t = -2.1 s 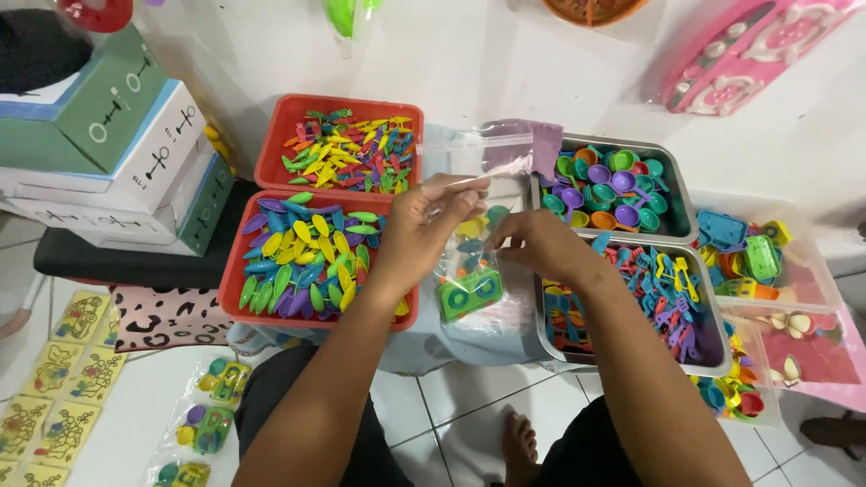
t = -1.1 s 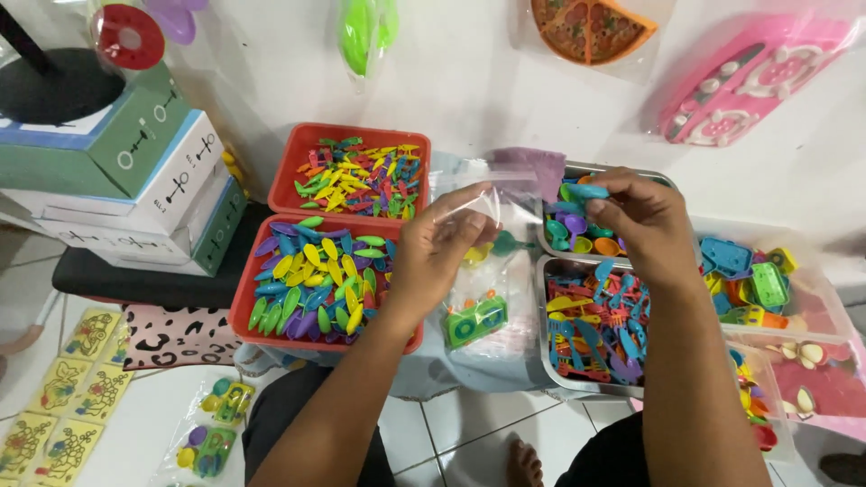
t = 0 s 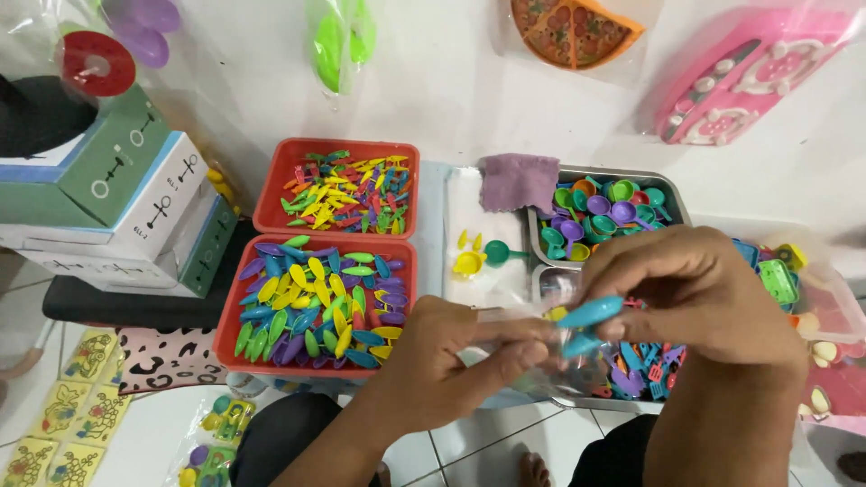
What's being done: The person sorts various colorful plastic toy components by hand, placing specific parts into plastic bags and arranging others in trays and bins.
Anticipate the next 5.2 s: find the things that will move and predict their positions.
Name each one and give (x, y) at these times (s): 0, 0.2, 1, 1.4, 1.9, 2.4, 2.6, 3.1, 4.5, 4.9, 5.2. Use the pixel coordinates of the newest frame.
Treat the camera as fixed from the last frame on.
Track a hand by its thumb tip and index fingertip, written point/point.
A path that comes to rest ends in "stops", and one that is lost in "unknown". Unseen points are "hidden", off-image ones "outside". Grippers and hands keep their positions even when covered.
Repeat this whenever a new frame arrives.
clear plastic bag: (530, 338) (490, 336) (487, 311) (488, 313) (484, 321) (482, 313) (484, 311) (493, 285) (551, 206) (555, 193) (549, 190)
green toy stove: (482, 391) (486, 400) (478, 381) (479, 380) (478, 384) (477, 385) (476, 384) (492, 366) (498, 313) (496, 318) (501, 312)
pair of blue toy utensils: (587, 325) (545, 266) (538, 229) (527, 244) (496, 257) (485, 259) (492, 260) (490, 252) (508, 249) (503, 251) (500, 250)
left hand: (537, 357)/(557, 334) (497, 281)/(508, 264) (507, 285)/(509, 269) (507, 283)/(510, 278) (506, 284)/(510, 280) (499, 281)/(506, 266) (501, 274)/(508, 265) (503, 285)/(508, 269) (505, 293)/(521, 279) (502, 294)/(520, 273) (496, 301)/(504, 290)
right hand: (607, 334)/(596, 313) (560, 272)/(547, 258) (546, 241)/(543, 200) (535, 252)/(527, 220) (513, 266)/(498, 236) (504, 267)/(504, 188) (523, 252)/(519, 236) (533, 258)/(516, 191) (543, 230)/(542, 197) (527, 235)/(527, 221) (521, 256)/(515, 224)

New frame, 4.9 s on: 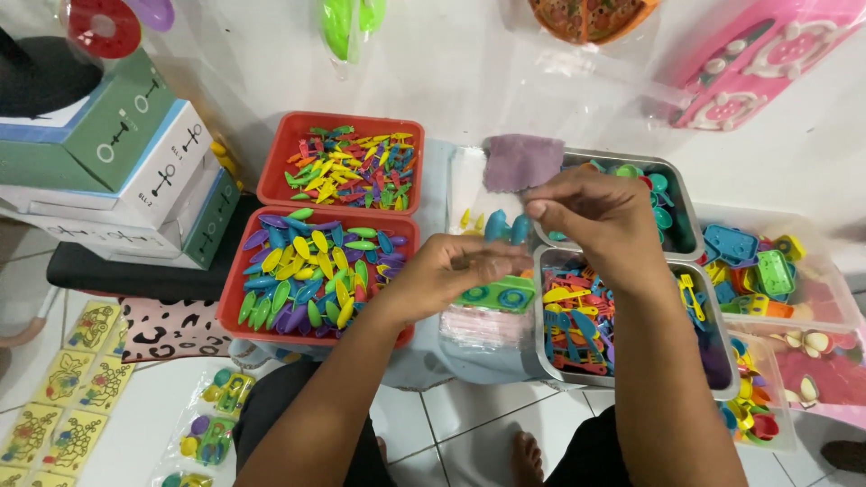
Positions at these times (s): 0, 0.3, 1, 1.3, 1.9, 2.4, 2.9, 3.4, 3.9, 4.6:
clear plastic bag: (562, 169) (555, 167) (540, 179) (527, 206) (527, 221) (526, 222) (529, 221) (538, 198) (525, 199) (510, 185)
green toy stove: (498, 294) (502, 289) (502, 283) (500, 280) (506, 280) (508, 278) (511, 273) (512, 260) (509, 254) (500, 243)
pair of blue toy utensils: (507, 227) (504, 227) (503, 239) (500, 238) (499, 246) (501, 252) (510, 263) (502, 242) (495, 241) (494, 248)
left hand: (505, 270)/(523, 250) (498, 278)/(506, 268) (497, 279)/(507, 262) (499, 277)/(506, 263) (494, 291)/(503, 262) (496, 291)/(507, 263) (499, 298)/(508, 260) (506, 279)/(506, 252) (505, 269)/(503, 251) (499, 256)/(492, 232)
right hand: (532, 211)/(533, 197) (524, 233)/(520, 201) (520, 229)/(512, 211) (522, 247)/(515, 230) (520, 252)/(515, 240) (517, 241)/(516, 235) (525, 237)/(518, 229) (524, 208)/(536, 204) (514, 233)/(527, 226) (517, 246)/(512, 224)

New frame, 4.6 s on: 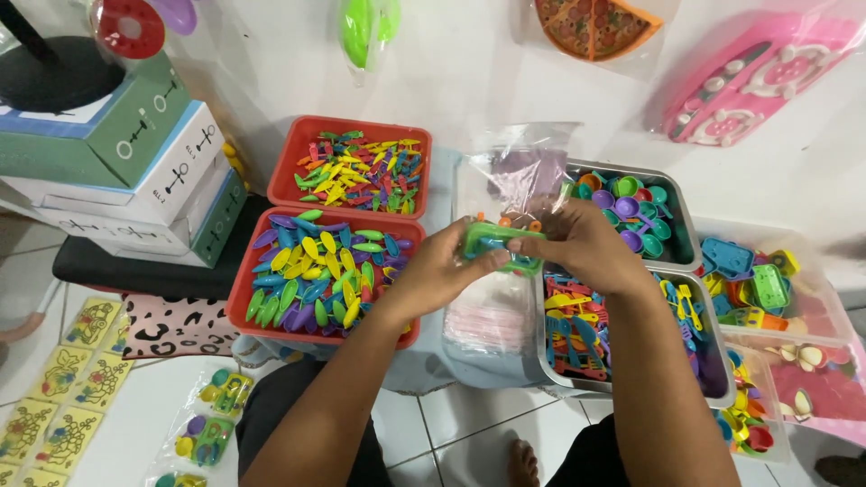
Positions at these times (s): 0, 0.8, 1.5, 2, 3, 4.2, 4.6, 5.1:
clear plastic bag: (514, 192) (469, 240) (468, 239) (469, 243) (491, 255) (519, 222) (524, 206) (550, 180)
green toy stove: (503, 248) (471, 305) (462, 302) (460, 304) (478, 307) (487, 288) (491, 284) (502, 282)
pair of blue toy utensils: (498, 253) (467, 312) (464, 307) (461, 311) hidden hidden hidden (477, 293)
pair of small yellow toy utensils: hidden hidden hidden (523, 175) (536, 214) (539, 194) (534, 239) (546, 221)
left hand: (503, 260)/(496, 238) (467, 212)/(469, 188) (464, 204)/(473, 185) (465, 206)/(474, 191) (500, 247)/(506, 230) (506, 258)/(511, 247) (505, 259)/(514, 249) (505, 266)/(511, 251)
right hand: (520, 251)/(515, 230) (526, 220)/(521, 209) (470, 228)/(475, 218) (524, 195)/(525, 179) (548, 232)/(546, 200) (555, 219)/(549, 174) (551, 216)/(544, 203) (577, 201)/(557, 159)

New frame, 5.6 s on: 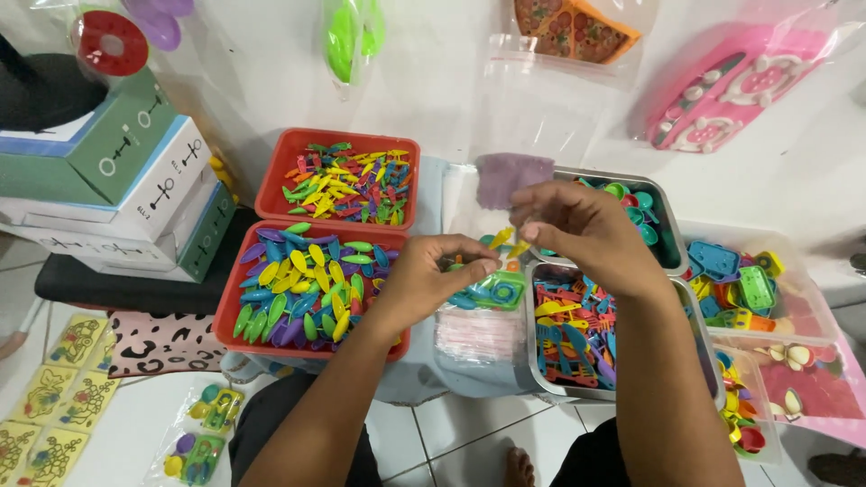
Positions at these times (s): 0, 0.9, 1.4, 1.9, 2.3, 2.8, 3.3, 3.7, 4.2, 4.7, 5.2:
clear plastic bag: (525, 169) (511, 157) (520, 159) (515, 170) (511, 169) (509, 175) (494, 150) (493, 162) (492, 165) (466, 262) (466, 259)
green toy stove: (490, 287) (493, 278) (491, 278) (486, 267) (485, 264) (482, 261) (482, 255) (477, 253) (475, 257) (470, 325) (464, 319)
pair of small yellow toy utensils: (511, 242) (509, 248) (509, 259) (506, 262) (503, 257) (503, 256) (502, 252) (498, 264) (488, 293) (479, 322) (477, 310)
left hand: (491, 271)/(496, 259) (487, 292)/(494, 248) (488, 293)/(494, 247) (490, 288)/(492, 236) (490, 280)/(488, 231) (487, 273)/(486, 228) (485, 270)/(485, 227) (484, 267)/(482, 220) (485, 263)/(481, 224) (453, 218)/(461, 200) (461, 223)/(471, 210)
right hand: (524, 233)/(515, 203) (525, 244)/(512, 224) (530, 231)/(523, 222) (515, 234)/(510, 222) (509, 242)/(500, 223) (523, 239)/(518, 243) (535, 204)/(530, 204) (508, 253)/(507, 237) (500, 270)/(495, 237) (502, 319)/(479, 285) (515, 254)/(510, 237)

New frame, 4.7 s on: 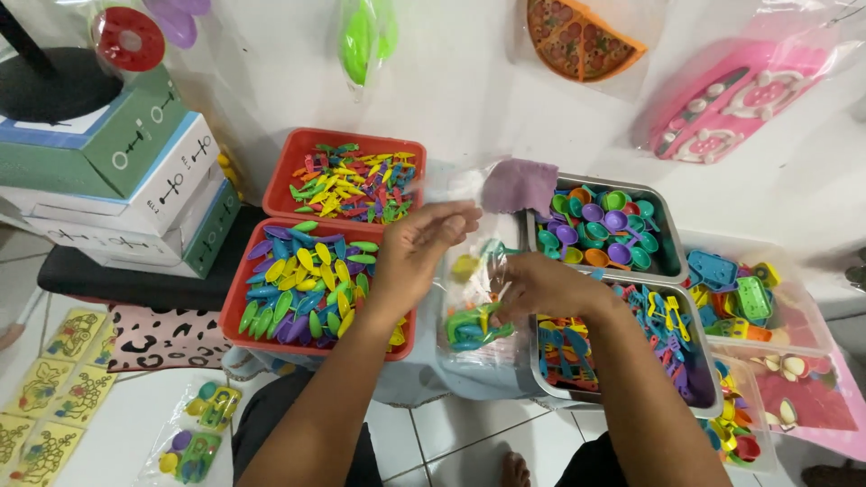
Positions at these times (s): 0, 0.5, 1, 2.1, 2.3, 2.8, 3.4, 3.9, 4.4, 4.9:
clear plastic bag: (474, 264) (474, 261) (480, 257) (472, 277) (476, 274) (477, 273) (486, 281) (490, 283) (490, 282) (486, 277)
yellow toy pot: (464, 266) (464, 266) hidden (529, 224) (539, 215) (514, 225) (495, 247) (493, 246) (494, 245) (487, 236)
left hand: (462, 220)/(470, 203) (470, 225)/(480, 213) (474, 231)/(478, 214) (501, 259)/(499, 232) (502, 259)/(498, 233) (505, 265)/(497, 237) (512, 274)/(508, 250) (508, 268)/(509, 234) (509, 273)/(512, 236) (501, 261)/(503, 225)
right hand: (506, 322)/(484, 287) (520, 259)/(515, 241) (498, 265)/(486, 245) (546, 216)/(558, 218) (555, 211)/(568, 207) (533, 217)/(542, 219) (521, 245)/(516, 229) (509, 249)/(517, 231) (519, 251)/(533, 235) (509, 244)/(530, 235)

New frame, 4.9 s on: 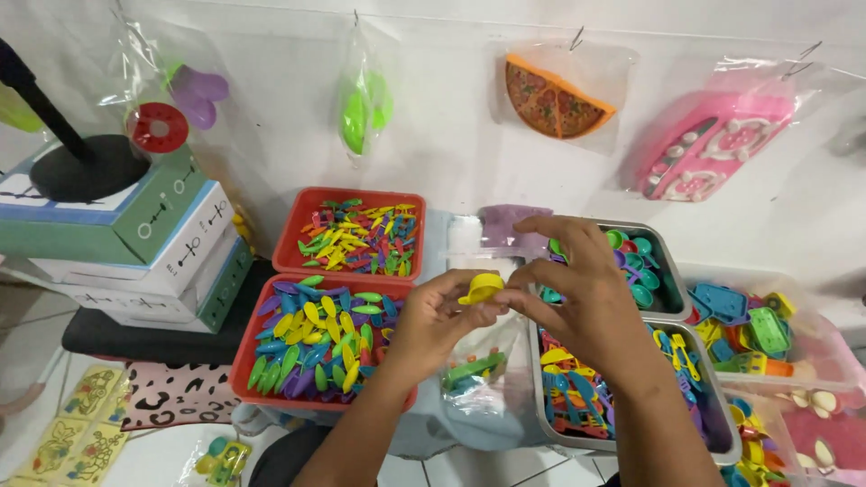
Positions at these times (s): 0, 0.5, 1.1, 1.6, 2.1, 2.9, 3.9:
clear plastic bag: (479, 331) (482, 311) (513, 292) (519, 279) (527, 247) (435, 193) (537, 240)
green toy stove: (475, 371) (477, 369) (497, 348) (494, 349) (499, 347) (449, 291) (468, 313)
pair of small yellow toy utensils: hidden hidden hidden hidden (516, 356) (464, 290) hidden
yellow toy pot: (483, 288) (483, 294) (507, 288) (520, 281) (496, 295) (432, 264) (478, 305)
teal toy frying pan: (496, 296) (496, 296) (496, 296) (496, 296) (496, 295) (496, 293) (678, 214)
left hand: (494, 315)/(495, 279) (501, 318)/(501, 279) (506, 334)/(516, 322) (508, 356)/(520, 329) (510, 347)/(516, 314) (456, 282)/(454, 264) (489, 328)/(486, 305)
right hand: (497, 302)/(516, 292) (495, 303)/(531, 218) (550, 260)/(553, 250) (557, 245)/(559, 233) (521, 269)/(521, 254) (525, 288)/(518, 273) (728, 227)/(760, 219)

